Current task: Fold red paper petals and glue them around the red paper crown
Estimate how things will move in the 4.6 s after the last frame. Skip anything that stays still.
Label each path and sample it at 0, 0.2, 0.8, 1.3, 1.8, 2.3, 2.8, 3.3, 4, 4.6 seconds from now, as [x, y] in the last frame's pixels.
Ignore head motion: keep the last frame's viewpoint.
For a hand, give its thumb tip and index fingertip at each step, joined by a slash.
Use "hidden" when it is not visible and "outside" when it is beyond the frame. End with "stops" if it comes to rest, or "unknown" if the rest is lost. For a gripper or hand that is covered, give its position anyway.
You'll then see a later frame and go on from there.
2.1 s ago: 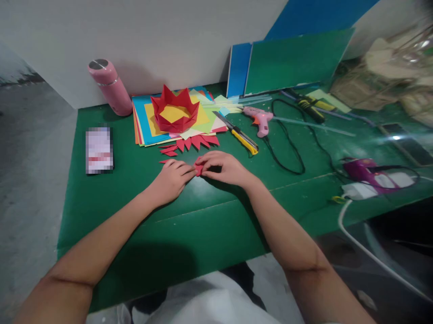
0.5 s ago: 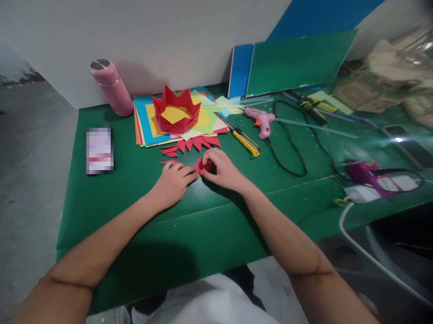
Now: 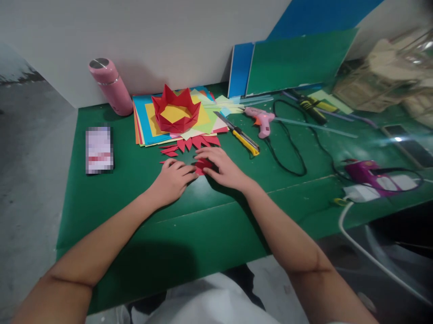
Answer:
small folded red paper: [202, 167] [201, 169] [203, 176] stops
right hand: [205, 168]/[195, 162] [203, 166]/[189, 162] [202, 168]/[197, 169] [201, 166]/[198, 169] [201, 169]/[199, 173] [202, 170]/[200, 174] [202, 170]/[201, 174] [201, 170]/[200, 174] [202, 171]/[201, 174] [217, 164]/[207, 171]

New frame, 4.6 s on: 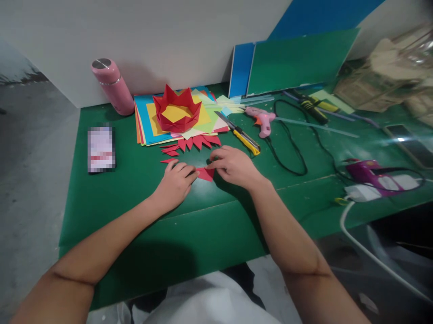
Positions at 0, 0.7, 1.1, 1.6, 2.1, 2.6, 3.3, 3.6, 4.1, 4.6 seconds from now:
right hand: [217, 164]/[208, 170] [203, 175]/[199, 178] [202, 172]/[203, 175] [203, 171]/[205, 174] [202, 171]/[204, 173] [201, 170]/[203, 173] [201, 171]/[204, 173] [201, 171]/[204, 173] [199, 170]/[202, 172] [197, 171]/[201, 172]

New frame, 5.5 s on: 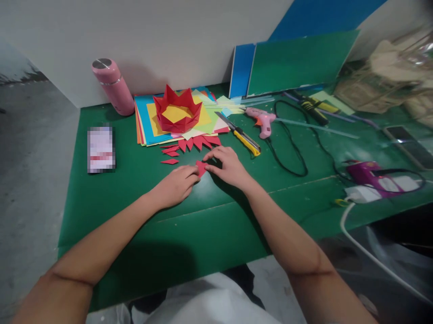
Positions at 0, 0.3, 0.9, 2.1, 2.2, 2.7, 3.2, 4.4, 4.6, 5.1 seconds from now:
left hand: [194, 182]/[201, 181] [198, 186]/[204, 180] [202, 191]/[207, 181] [202, 191]/[203, 177] [202, 191]/[203, 177] [202, 190]/[203, 177] [202, 190]/[204, 177] [186, 177]/[198, 177] stops
right hand: [205, 165]/[204, 162] [220, 155]/[208, 156] [203, 165]/[202, 165] [202, 166]/[200, 170] [202, 166]/[200, 170] [205, 168]/[201, 170] [206, 169]/[200, 171] [205, 167]/[195, 166] [206, 166]/[198, 163] [201, 181]/[203, 176]

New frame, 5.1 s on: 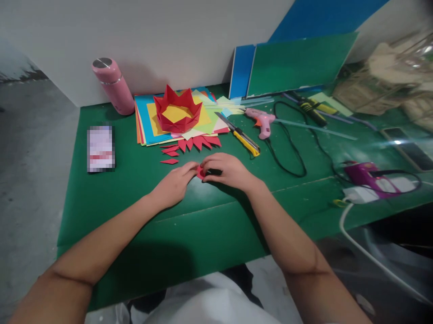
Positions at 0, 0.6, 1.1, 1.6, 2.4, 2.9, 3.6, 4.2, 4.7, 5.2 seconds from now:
right hand: [201, 181]/[203, 176] [203, 175]/[203, 176] [202, 174]/[203, 176] [202, 175]/[204, 177] [205, 174]/[200, 174] [205, 171]/[200, 166] [203, 171]/[195, 162] stops

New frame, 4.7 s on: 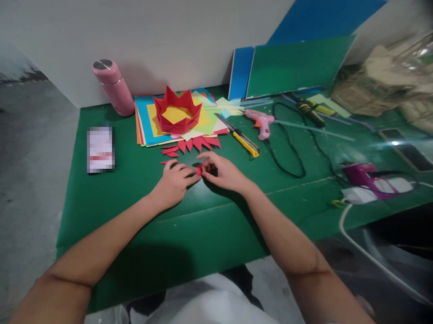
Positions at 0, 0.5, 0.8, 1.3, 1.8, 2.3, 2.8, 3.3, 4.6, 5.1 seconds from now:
left hand: [186, 180]/[201, 179] [187, 180]/[201, 180] [186, 180]/[201, 179] [186, 179]/[201, 177] [187, 182]/[201, 177] [186, 181]/[201, 177] [187, 182]/[201, 177] [187, 182]/[202, 177] [187, 182]/[201, 174] [197, 173]/[193, 177]
right hand: [204, 173]/[196, 160] [204, 172]/[196, 160] [203, 173]/[195, 159] [203, 172]/[195, 156] [202, 171]/[192, 157] [207, 165]/[200, 151] [206, 169]/[198, 155] [205, 169]/[196, 157] [201, 171]/[194, 163] [196, 169]/[201, 168]

